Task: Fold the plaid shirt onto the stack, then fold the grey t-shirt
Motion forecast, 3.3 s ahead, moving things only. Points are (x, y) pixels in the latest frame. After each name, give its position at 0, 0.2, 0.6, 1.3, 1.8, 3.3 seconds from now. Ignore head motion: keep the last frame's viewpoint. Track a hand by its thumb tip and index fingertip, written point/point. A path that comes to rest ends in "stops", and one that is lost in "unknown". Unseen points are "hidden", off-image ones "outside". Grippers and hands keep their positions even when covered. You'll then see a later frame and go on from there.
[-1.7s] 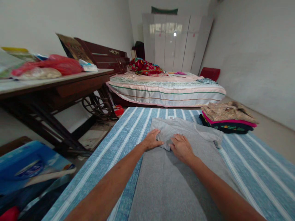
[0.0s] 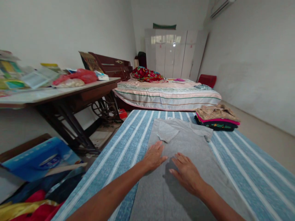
grey t-shirt: (187, 161) (187, 161) (187, 161) (187, 161) (191, 177) (188, 177)
left hand: (166, 159)/(165, 148) (166, 179)/(165, 163) outside/(165, 198) outside outside outside
right hand: (173, 170)/(171, 162) (176, 185)/(172, 176) (173, 219)/(166, 208) outside outside outside

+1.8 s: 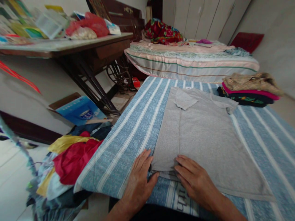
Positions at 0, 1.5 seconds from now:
left hand: (155, 173)/(155, 158) (152, 166)/(155, 160)

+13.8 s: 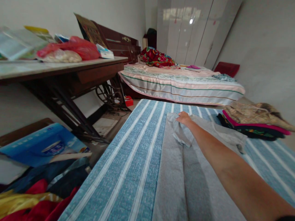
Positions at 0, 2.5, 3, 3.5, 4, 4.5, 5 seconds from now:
grey t-shirt: (201, 169) (209, 177) (208, 175) (206, 171) (204, 170) (205, 171) (205, 172)
right hand: (175, 119)/(177, 119) (188, 124)/(191, 125) (188, 118)/(191, 118) (190, 144)/(186, 140) (193, 138)/(190, 138) (188, 141)/(185, 140) (189, 141)/(188, 143)

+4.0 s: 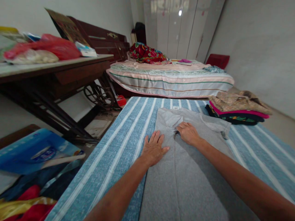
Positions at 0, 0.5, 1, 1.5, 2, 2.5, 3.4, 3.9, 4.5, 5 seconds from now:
grey t-shirt: (192, 158) (192, 160) (192, 161) (192, 162) (194, 167) (195, 169) (202, 175) (207, 184) stops
left hand: (168, 147)/(163, 135) (168, 141)/(162, 131) (167, 135)/(162, 128) (169, 132)/(165, 124) (169, 133)/(166, 125) (170, 133)/(167, 126) (175, 150)/(172, 140) (181, 161)/(176, 147) (186, 175)/(179, 157) (178, 182)/(172, 163)
right hand: (181, 130)/(178, 131) (175, 133)/(173, 133) (177, 133)/(177, 135) (176, 136)/(174, 137) (174, 137)/(175, 138) (174, 143)/(172, 143) (174, 177)/(175, 165) outside outside outside

